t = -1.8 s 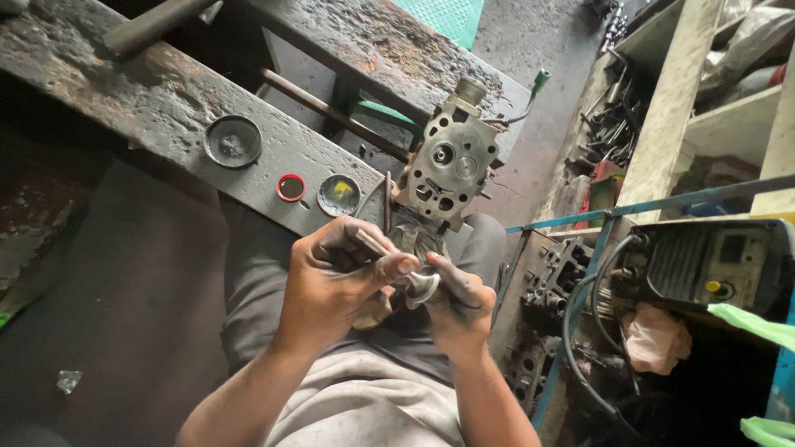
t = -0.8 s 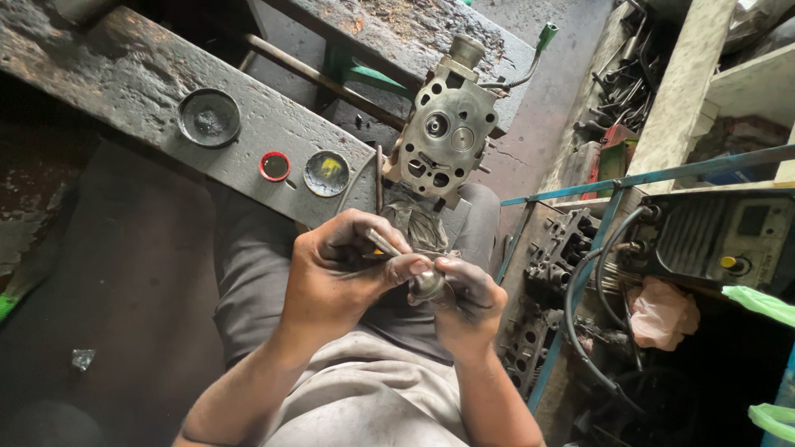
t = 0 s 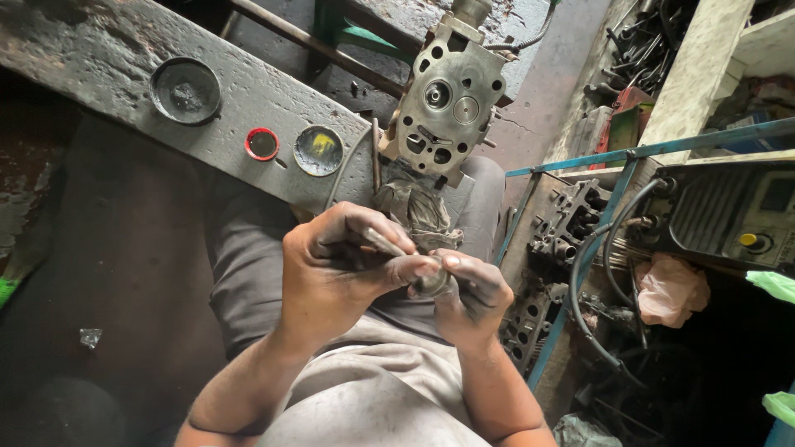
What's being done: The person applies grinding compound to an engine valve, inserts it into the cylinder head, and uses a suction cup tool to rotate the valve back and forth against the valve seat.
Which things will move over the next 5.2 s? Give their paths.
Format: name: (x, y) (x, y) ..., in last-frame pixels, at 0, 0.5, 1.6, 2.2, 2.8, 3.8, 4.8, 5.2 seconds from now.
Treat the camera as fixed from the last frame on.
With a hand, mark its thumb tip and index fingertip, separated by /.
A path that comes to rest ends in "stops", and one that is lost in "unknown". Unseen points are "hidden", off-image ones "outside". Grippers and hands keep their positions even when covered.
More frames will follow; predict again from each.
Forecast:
metal engine valve: (407, 261) (413, 272) (403, 258) (399, 259) (386, 267) (380, 243) (405, 227) (455, 179)
left hand: (419, 266)/(397, 240) (400, 270)/(416, 258) (400, 253)/(398, 237) (391, 259)/(398, 241) (386, 263)/(377, 246) (375, 241)/(368, 223) (416, 237)/(393, 222) (428, 195)/(424, 177)
right hand: (437, 278)/(452, 260) (428, 282)/(425, 256) (424, 284)/(444, 262) (411, 279)/(424, 237) (412, 283)/(410, 255) (422, 256)/(432, 218) (450, 241)/(484, 189) (472, 179)/(549, 148)

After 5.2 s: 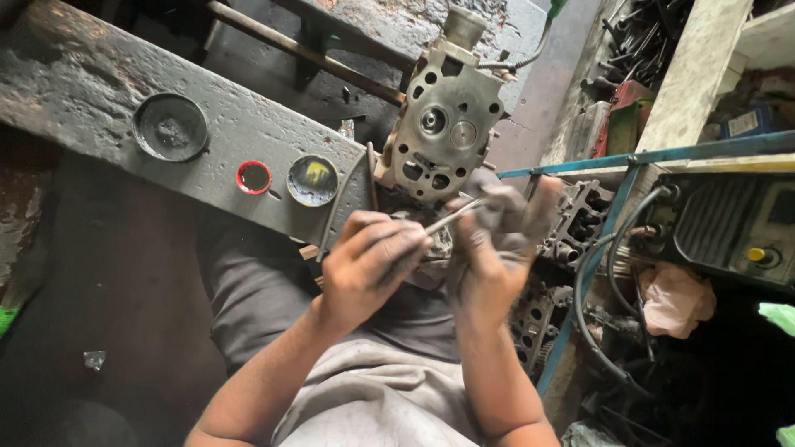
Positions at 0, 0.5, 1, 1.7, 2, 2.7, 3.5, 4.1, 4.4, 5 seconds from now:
metal engine valve: (451, 217) (460, 129) (437, 124) (427, 126) (427, 126) (427, 126) (427, 126) (427, 126) (416, 132) hidden
lapping stick with orange suction cup: (373, 186) (373, 186) (373, 186) (373, 186) (373, 186) (379, 241) (430, 126) (439, 134) (448, 141) (451, 124)
left hand: (424, 244)/(418, 231) (425, 69)/(411, 92) (430, 71)/(412, 90) (362, 125)/(340, 112) (371, 230)/(355, 235) (373, 286)/(362, 277) (407, 259)/(409, 228) (404, 247)/(403, 205) (479, 203)/(434, 112) (452, 10)/outside
right hand: (469, 222)/(549, 187) (452, 140)/(492, 126) (419, 163)/(454, 127) (417, 242)/(426, 217) (413, 249)/(422, 236) (427, 261)/(426, 230) (458, 112)/(472, 154) (454, 117)/(477, 157) (551, 23)/outside (462, 154)/(457, 103)

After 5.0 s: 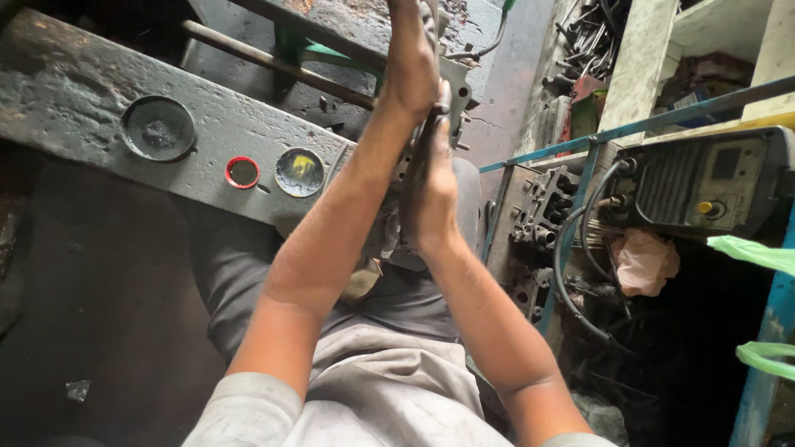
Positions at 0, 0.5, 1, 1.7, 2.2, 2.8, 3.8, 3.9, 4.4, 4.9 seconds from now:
metal engine valve: hidden hidden (405, 107) (385, 221) (274, 200) (238, 243) (226, 231) (236, 227) (267, 254) (273, 261)
lapping stick with orange suction cup: (433, 103) (433, 94) (423, 112) (449, 185) (370, 195) (342, 159) stops
crumpled gray rag: (395, 233) (395, 233) (395, 233) (395, 233) (395, 233) (376, 155) (404, 201) (404, 204) (419, 235) (419, 235)
left hand: (426, 1)/outside (440, 74)/(452, 36) (355, 205)/(352, 196) (367, 244)/(368, 225) (260, 204)/(260, 204) (212, 250)/(224, 247) (205, 230)/(212, 221) (215, 223)/(222, 213) (246, 245)/(249, 237) (250, 253)/(255, 243)
right hand: (446, 123)/(438, 81) (511, 15)/outside (424, 109)/(426, 89) (458, 185)/(433, 190) (348, 229)/(359, 233) (380, 201)/(389, 192) (393, 213)/(407, 196) (394, 211)/(403, 192) (314, 210)/(313, 184) (323, 214)/(315, 199)

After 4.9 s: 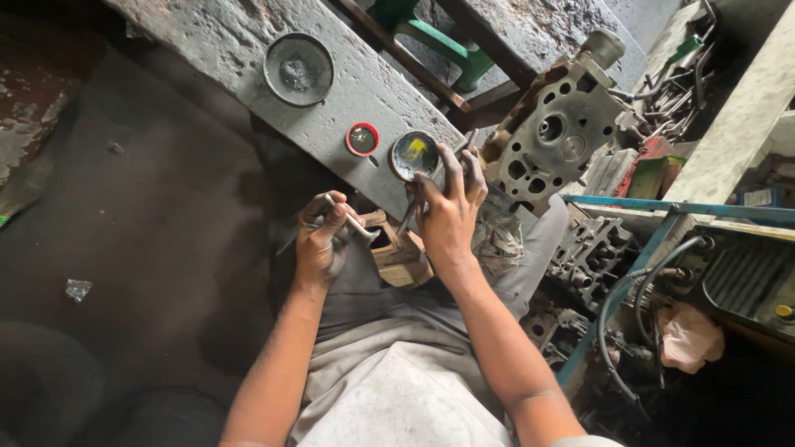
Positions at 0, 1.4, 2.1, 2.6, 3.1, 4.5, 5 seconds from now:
metal engine valve: (355, 223) (359, 225) (387, 237) (489, 306) (496, 320) (532, 336) (512, 323)
left hand: (341, 208)/(343, 199) (345, 211)/(346, 201) (389, 241)/(378, 210) (490, 317)/(518, 311) (517, 338)/(539, 338) (544, 340)/(572, 344) (537, 334)/(558, 332)
right hand: (416, 192)/(417, 174) (407, 197)/(419, 178) (510, 330)/(471, 232) (461, 370)/(543, 304) (487, 352)/(528, 301) (514, 346)/(576, 327) (496, 339)/(489, 315)

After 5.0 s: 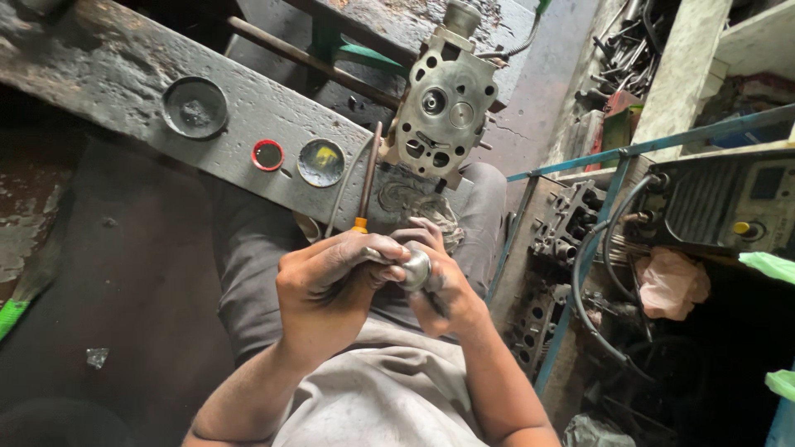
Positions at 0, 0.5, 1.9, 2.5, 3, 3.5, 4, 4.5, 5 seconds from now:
metal engine valve: (400, 263) (405, 265) (398, 256) (394, 250) (397, 251) (395, 244) (359, 221) (349, 216) (334, 216)
left hand: (390, 257)/(394, 246) (397, 262)/(394, 248) (402, 256)/(385, 240) (402, 248)/(384, 239) (404, 247)/(383, 240) (401, 241)/(380, 236) (369, 212)/(346, 212) (356, 208)/(335, 206) (341, 207)/(319, 204)
right hand: (416, 290)/(391, 265) (403, 277)/(441, 255) (411, 273)/(431, 251) (411, 268)/(416, 250) (414, 275)/(433, 249) (421, 282)/(411, 266) (459, 243)/(477, 179) (442, 230)/(467, 177) (451, 225)/(474, 181)

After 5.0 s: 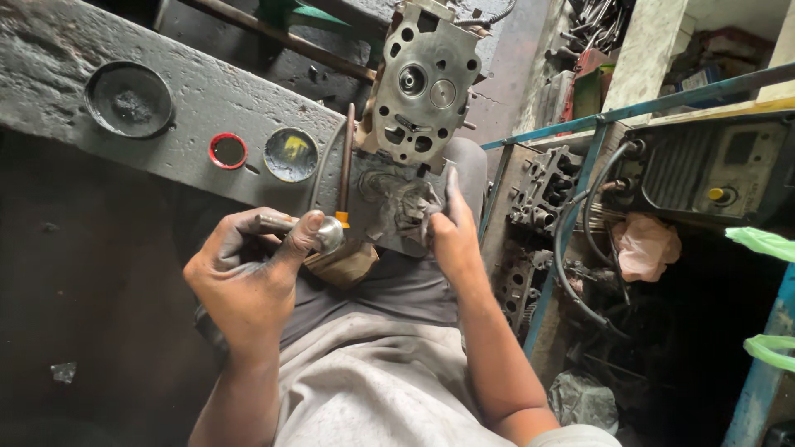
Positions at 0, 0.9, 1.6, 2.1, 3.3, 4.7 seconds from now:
metal engine valve: (306, 230) (181, 250) (115, 267) (143, 247) (310, 239) (327, 245)
left hand: (313, 220)/(287, 218) (185, 233)/(164, 246) (118, 249)/(102, 264) (150, 241)/(127, 237) (310, 236)/(292, 227) (293, 271)/(310, 239)
right hand: (433, 215)/(453, 166) (341, 244)/(297, 187) (258, 197)/(226, 149) (305, 260)/(254, 179) (403, 283)/(351, 222) (383, 291)/(374, 240)

